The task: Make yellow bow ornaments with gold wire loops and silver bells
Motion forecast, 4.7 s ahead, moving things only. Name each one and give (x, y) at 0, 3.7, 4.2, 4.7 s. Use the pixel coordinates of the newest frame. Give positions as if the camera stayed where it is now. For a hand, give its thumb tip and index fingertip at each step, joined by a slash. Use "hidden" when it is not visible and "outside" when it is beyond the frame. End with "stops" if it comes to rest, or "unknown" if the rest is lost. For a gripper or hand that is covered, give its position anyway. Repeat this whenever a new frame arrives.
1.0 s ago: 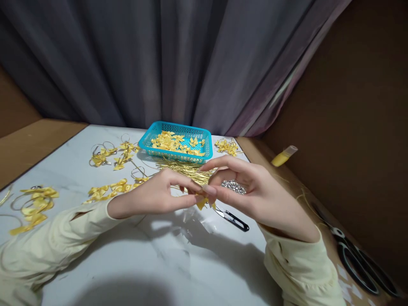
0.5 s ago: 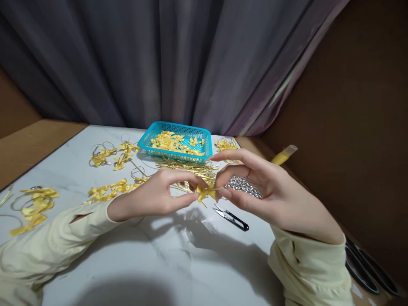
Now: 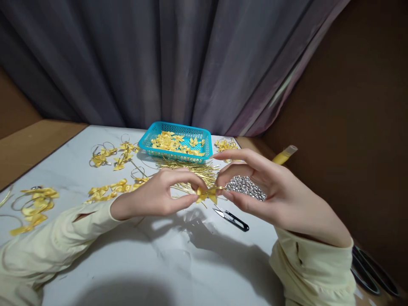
yellow ribbon bow: (207, 195) (134, 204) stops

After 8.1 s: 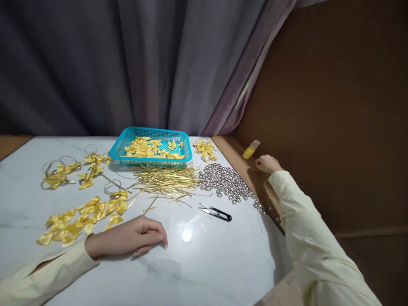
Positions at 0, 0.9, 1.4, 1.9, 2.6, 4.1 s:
thin yellow thread: hidden (267, 180) (265, 183) (283, 176) (269, 180) (256, 146)
left hand: (168, 235)/(165, 251) (168, 234)/(165, 250) (167, 233)/(164, 248) (167, 233)/(164, 249) (165, 228)/(172, 228) (160, 211)/(164, 224)
right hand: (255, 166)/(256, 164) (257, 163)/(259, 163) (259, 173)/(260, 174) (269, 163)/(272, 167) (259, 138)/(249, 149) (299, 110)/(302, 101)

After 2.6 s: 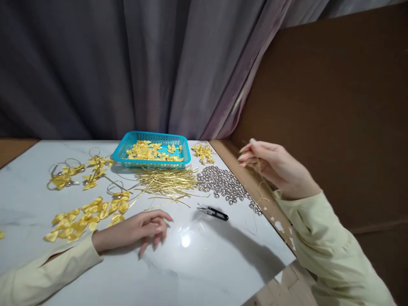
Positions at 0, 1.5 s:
thin yellow thread: (260, 180) (250, 149)
left hand: (165, 226)/(172, 227) (161, 211)/(164, 222)
right hand: (250, 142)/(242, 152) (286, 118)/(289, 109)

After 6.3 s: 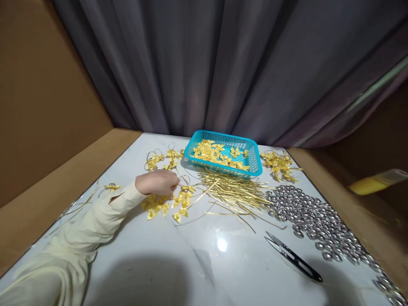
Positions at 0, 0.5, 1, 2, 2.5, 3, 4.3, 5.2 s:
yellow ribbon bow: (180, 215) (183, 214) (217, 224) (242, 229) (243, 240) (245, 237) (241, 225) (242, 224)
left hand: (172, 196)/(171, 195) (176, 213)/(173, 219) (215, 226)/(216, 224) (240, 218)/(245, 219) (246, 235)/(240, 246) (244, 229)/(239, 245) (243, 220)/(232, 238) (245, 220)/(232, 236)

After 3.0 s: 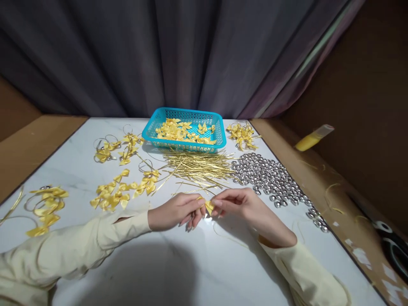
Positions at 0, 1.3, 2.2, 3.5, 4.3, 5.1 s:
yellow ribbon bow: (208, 207) (205, 196) (205, 195) stops
left hand: (206, 199)/(203, 215) (205, 191)/(195, 211) (206, 190)/(195, 209) (204, 189)/(203, 208) (203, 190)/(199, 211) (202, 189)/(197, 210)
right hand: (212, 202)/(212, 208) (213, 211)/(217, 224) (211, 209)/(216, 223) (211, 207)/(212, 220) (210, 207)/(211, 221) (206, 204)/(210, 220)

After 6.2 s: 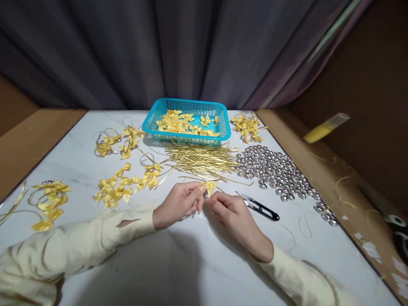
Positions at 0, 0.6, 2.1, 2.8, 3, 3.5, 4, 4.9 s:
thin yellow thread: hidden hidden (241, 234) (237, 238) (220, 187) (219, 187) hidden hidden
left hand: (208, 184)/(200, 206) (207, 182)/(199, 204) (207, 181)/(198, 194) stops
right hand: (209, 199)/(214, 213) (214, 193)/(215, 208) (224, 219)/(234, 223) (218, 202)/(222, 209) (221, 184)/(224, 193) (224, 190)/(222, 193) (214, 193)/(217, 205) (211, 194)/(217, 211)

